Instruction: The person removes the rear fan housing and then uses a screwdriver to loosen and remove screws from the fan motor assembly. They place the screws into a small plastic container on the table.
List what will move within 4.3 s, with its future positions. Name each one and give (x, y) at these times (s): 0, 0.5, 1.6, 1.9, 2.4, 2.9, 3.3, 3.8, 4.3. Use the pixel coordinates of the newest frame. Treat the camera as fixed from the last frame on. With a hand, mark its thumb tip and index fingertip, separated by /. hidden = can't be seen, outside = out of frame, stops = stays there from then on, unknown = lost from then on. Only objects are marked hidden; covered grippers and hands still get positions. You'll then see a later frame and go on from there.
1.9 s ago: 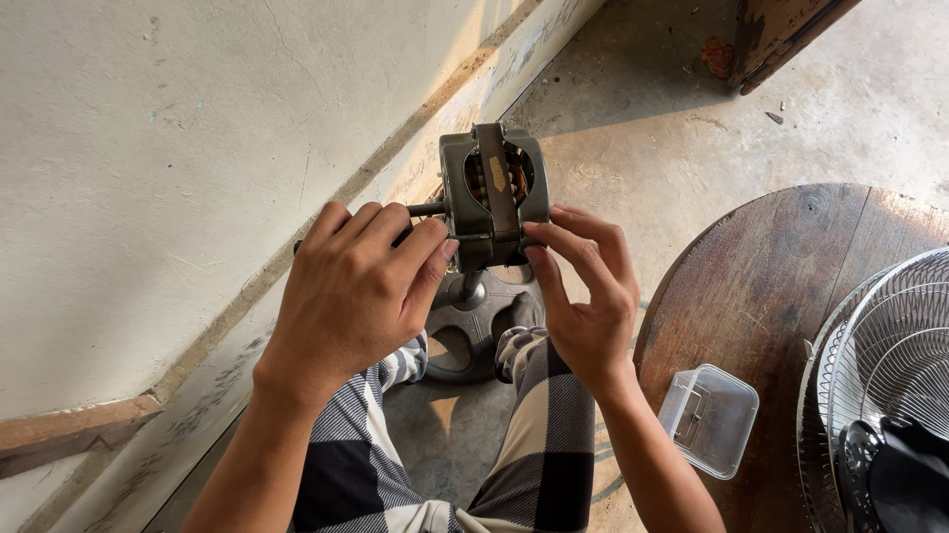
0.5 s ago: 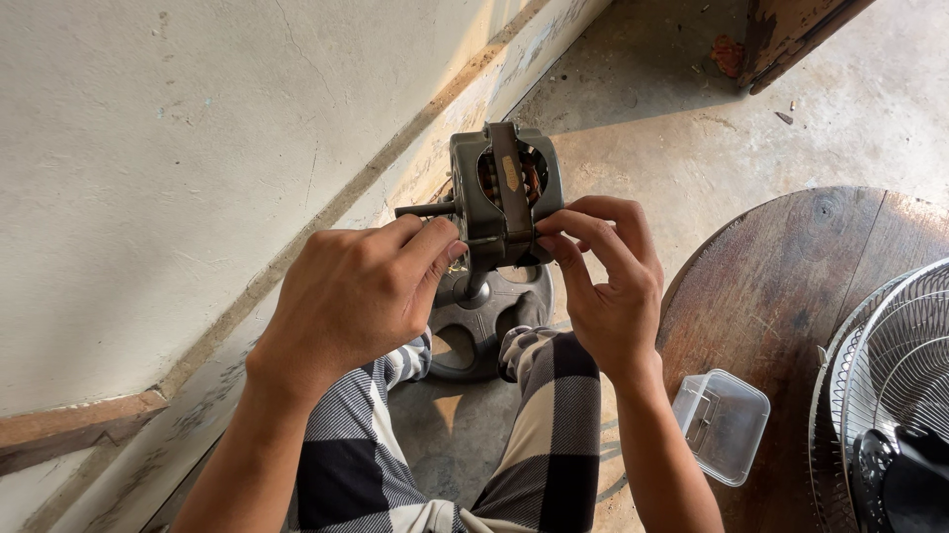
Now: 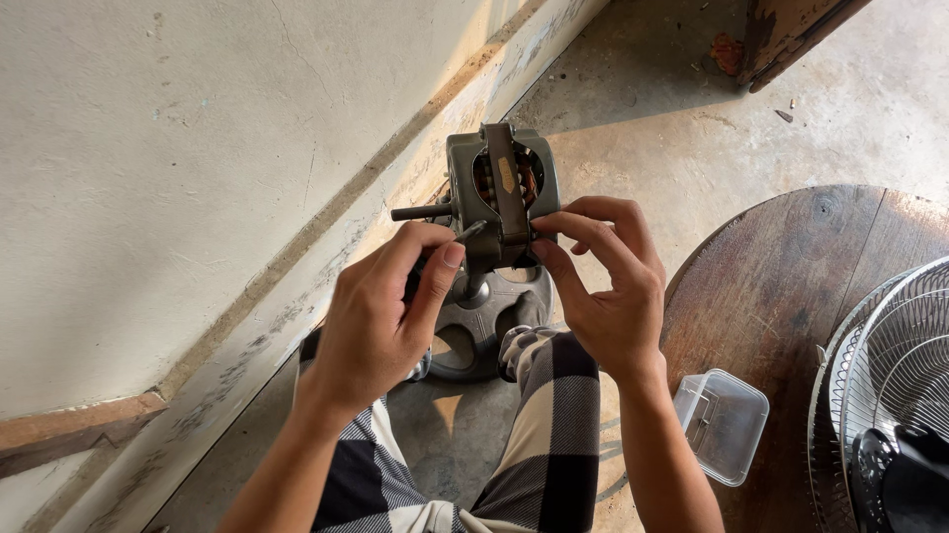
black-handled screwdriver: (442, 249) (450, 256) (456, 265) (456, 265) (455, 265) (454, 265) (454, 267) (460, 273) (461, 274)
left hand: (460, 259)/(461, 255) (490, 251)/(489, 224) (489, 251)/(485, 224) (488, 254)/(485, 224) (487, 254)/(485, 224) (487, 254)/(485, 223) (488, 256)/(486, 229) stops

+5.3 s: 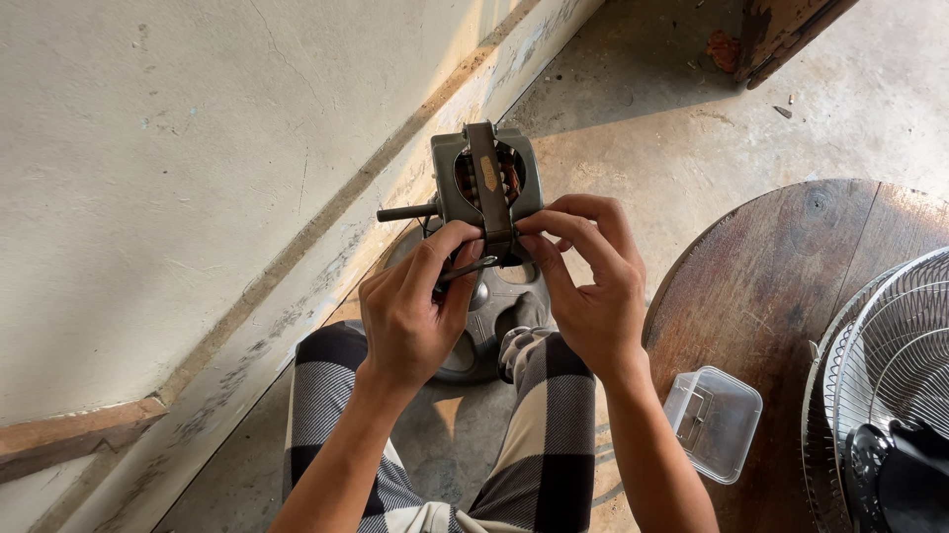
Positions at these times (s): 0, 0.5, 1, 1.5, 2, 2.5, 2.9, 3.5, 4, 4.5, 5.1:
black-handled screwdriver: (449, 275) (449, 275) (449, 275) (449, 275) (445, 279) (439, 284) (433, 288) (414, 302) (393, 377) (368, 437) (343, 507)
silver bolt: (489, 238) (488, 238) (487, 238) (487, 238) (486, 240) (483, 241) (477, 242) (460, 256) (450, 322) (438, 391) (425, 461)
small metal nut: hidden hidden hidden hidden (532, 238) (532, 239) (530, 241) (530, 251) (513, 299) (478, 383) (452, 456)
left hand: (479, 254)/(470, 229) (477, 255)/(472, 227) (474, 255)/(469, 228) (479, 254)/(469, 231) (473, 260)/(467, 232) (476, 262)/(467, 230) (469, 260)/(460, 232) (443, 278)/(429, 249) (433, 335)/(421, 316) (414, 395)/(410, 384) (404, 461)/(397, 457)
right hand: (526, 239)/(525, 219) (525, 238)/(524, 219) (522, 239)/(522, 218) (524, 240)/(526, 217) (536, 250)/(536, 226) (534, 253)/(538, 230) (534, 255)/(536, 231) (535, 266)/(538, 242) (519, 312)/(522, 287) (483, 398)/(486, 372) (459, 472)/(463, 443)

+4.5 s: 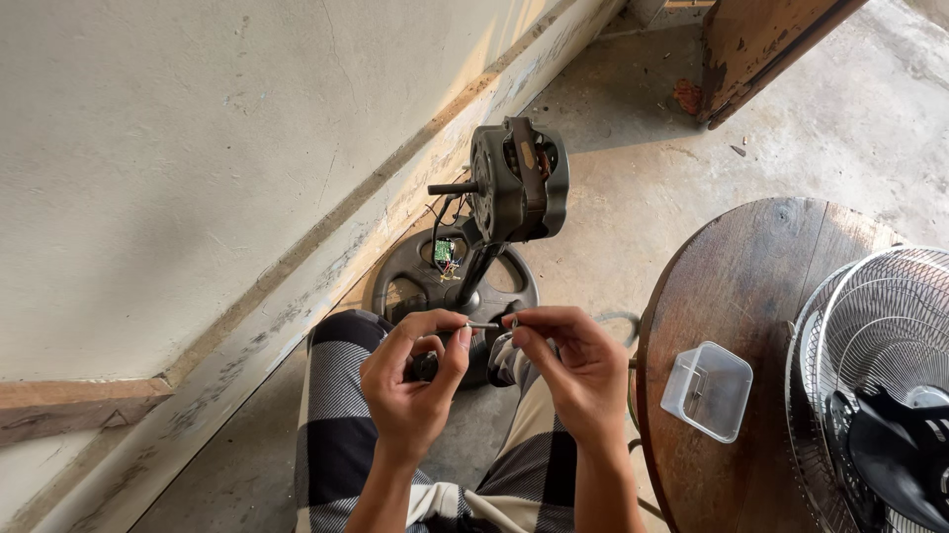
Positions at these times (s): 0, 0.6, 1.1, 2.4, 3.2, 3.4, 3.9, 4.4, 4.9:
black-handled screwdriver: (421, 364) (397, 427) (402, 453) (417, 465) (416, 458) (414, 456) (418, 452) (415, 449) (414, 445)
silver bolt: (483, 326) (471, 388) (475, 414) (492, 427) stops
small metal nut: (515, 324) (491, 388) (493, 410) (507, 424) (506, 422) (509, 424) (512, 416) (509, 419) (508, 422)
left hand: (461, 330)/(459, 318) (450, 389)/(446, 383) (457, 415)/(451, 410) (472, 432)/(471, 425) (472, 432)/(469, 427) (480, 434)/(471, 424) (481, 438)/(465, 401) (476, 433)/(456, 404) (476, 432)/(455, 399)
right hand: (519, 337)/(522, 314) (497, 403)/(501, 377) (498, 423)/(502, 400) (517, 413)/(504, 420) (506, 434)/(507, 412) (510, 435)/(509, 414) (517, 425)/(511, 410) (515, 427)/(507, 413) (508, 435)/(507, 416)

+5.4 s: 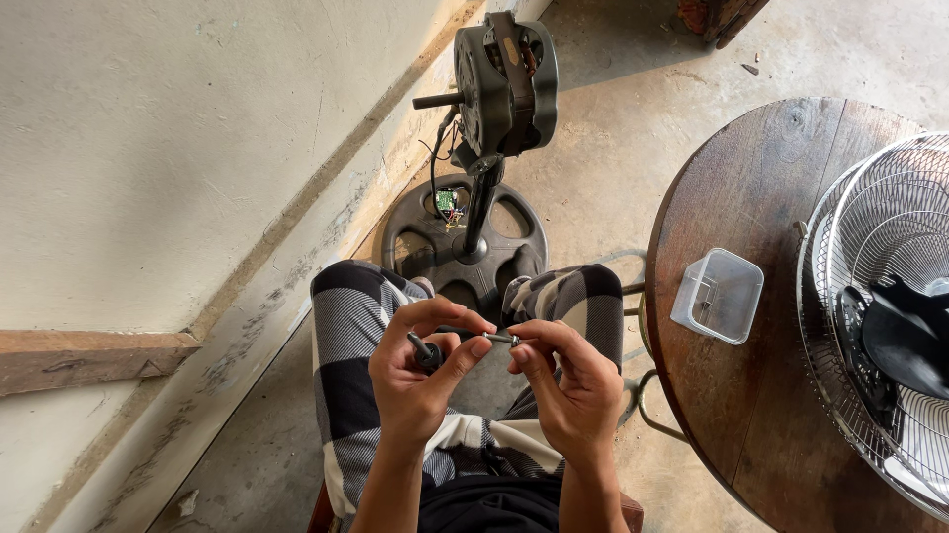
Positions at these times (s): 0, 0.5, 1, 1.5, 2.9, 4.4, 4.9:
black-handled screwdriver: (426, 355) (421, 356) (423, 354) (425, 353) (562, 339) (695, 315) (694, 315)
silver bolt: (500, 338) (500, 335) (498, 335) (503, 338) (626, 339) (758, 328) (744, 308)
small metal nut: (515, 341) (514, 337) (514, 336) (516, 339) (638, 343) (757, 333) hidden
left hand: (482, 344)/(461, 314) (482, 343)/(456, 313) (483, 345)/(454, 310) (486, 343)/(458, 314) (607, 342)/(600, 319) (726, 324)/(726, 306) (724, 325)/(722, 312)
right hand: (517, 350)/(518, 329) (510, 350)/(515, 330) (509, 350)/(515, 325) (510, 351)/(517, 326) (633, 352)/(644, 334) (744, 341)/(771, 335) (746, 332)/(770, 323)

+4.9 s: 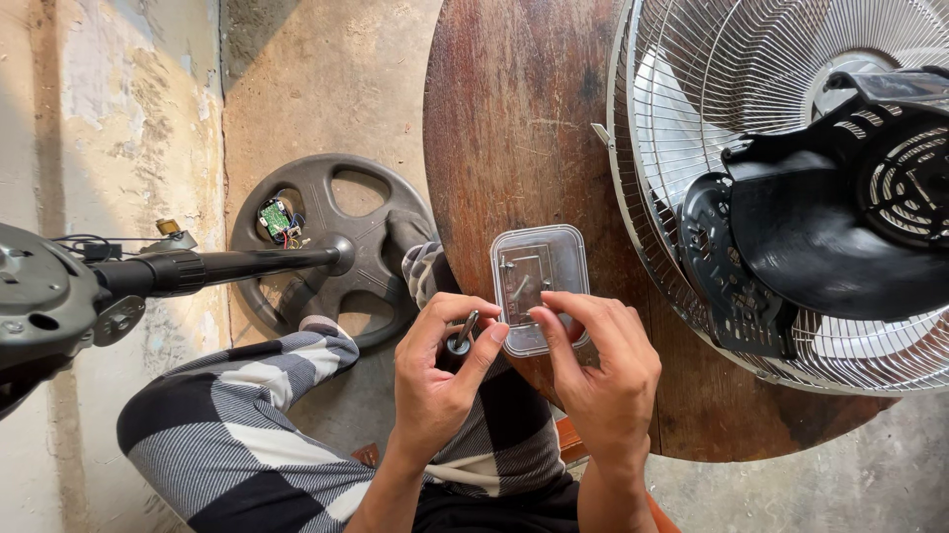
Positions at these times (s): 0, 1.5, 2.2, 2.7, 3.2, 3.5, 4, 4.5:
black-handled screwdriver: (460, 341) (154, 448) (48, 396) (32, 395) (34, 401) (25, 392) (6, 380) (13, 386)
left hand: (502, 328)/(494, 312) (172, 424)/(182, 404) (51, 384)/(56, 366) (51, 366)/(60, 350) (49, 368)/(61, 352) (56, 367)/(48, 349) (45, 374)/outside (47, 378)/(3, 382)
right hand: (537, 314)/(552, 296) (239, 442)/(231, 424) (163, 297)/(151, 278) (159, 303)/(140, 279) (154, 298)/(144, 278) (152, 295)/(141, 281) (142, 289)/(138, 285) (149, 293)/(141, 283)

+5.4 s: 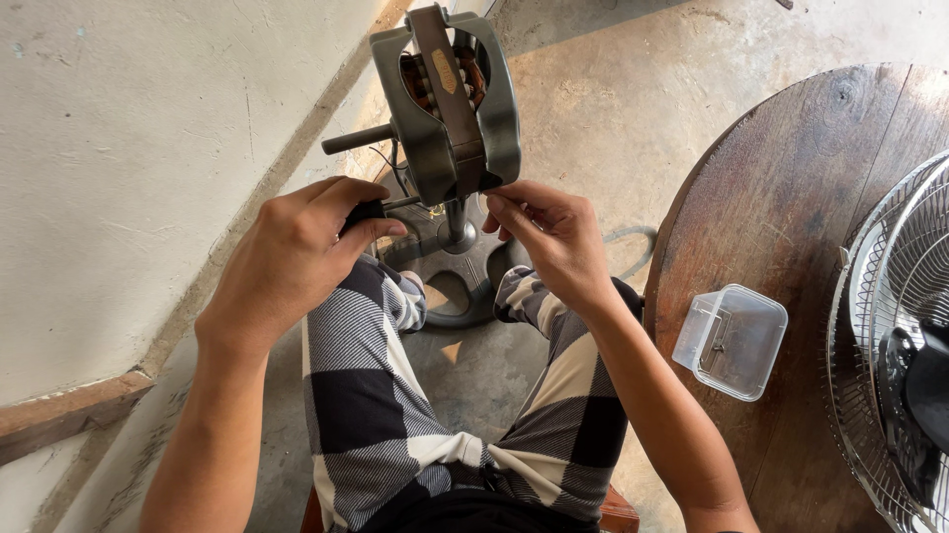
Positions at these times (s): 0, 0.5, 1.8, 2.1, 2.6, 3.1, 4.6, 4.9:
right hand: (494, 203)/(481, 199) (494, 191)/(488, 190) stops

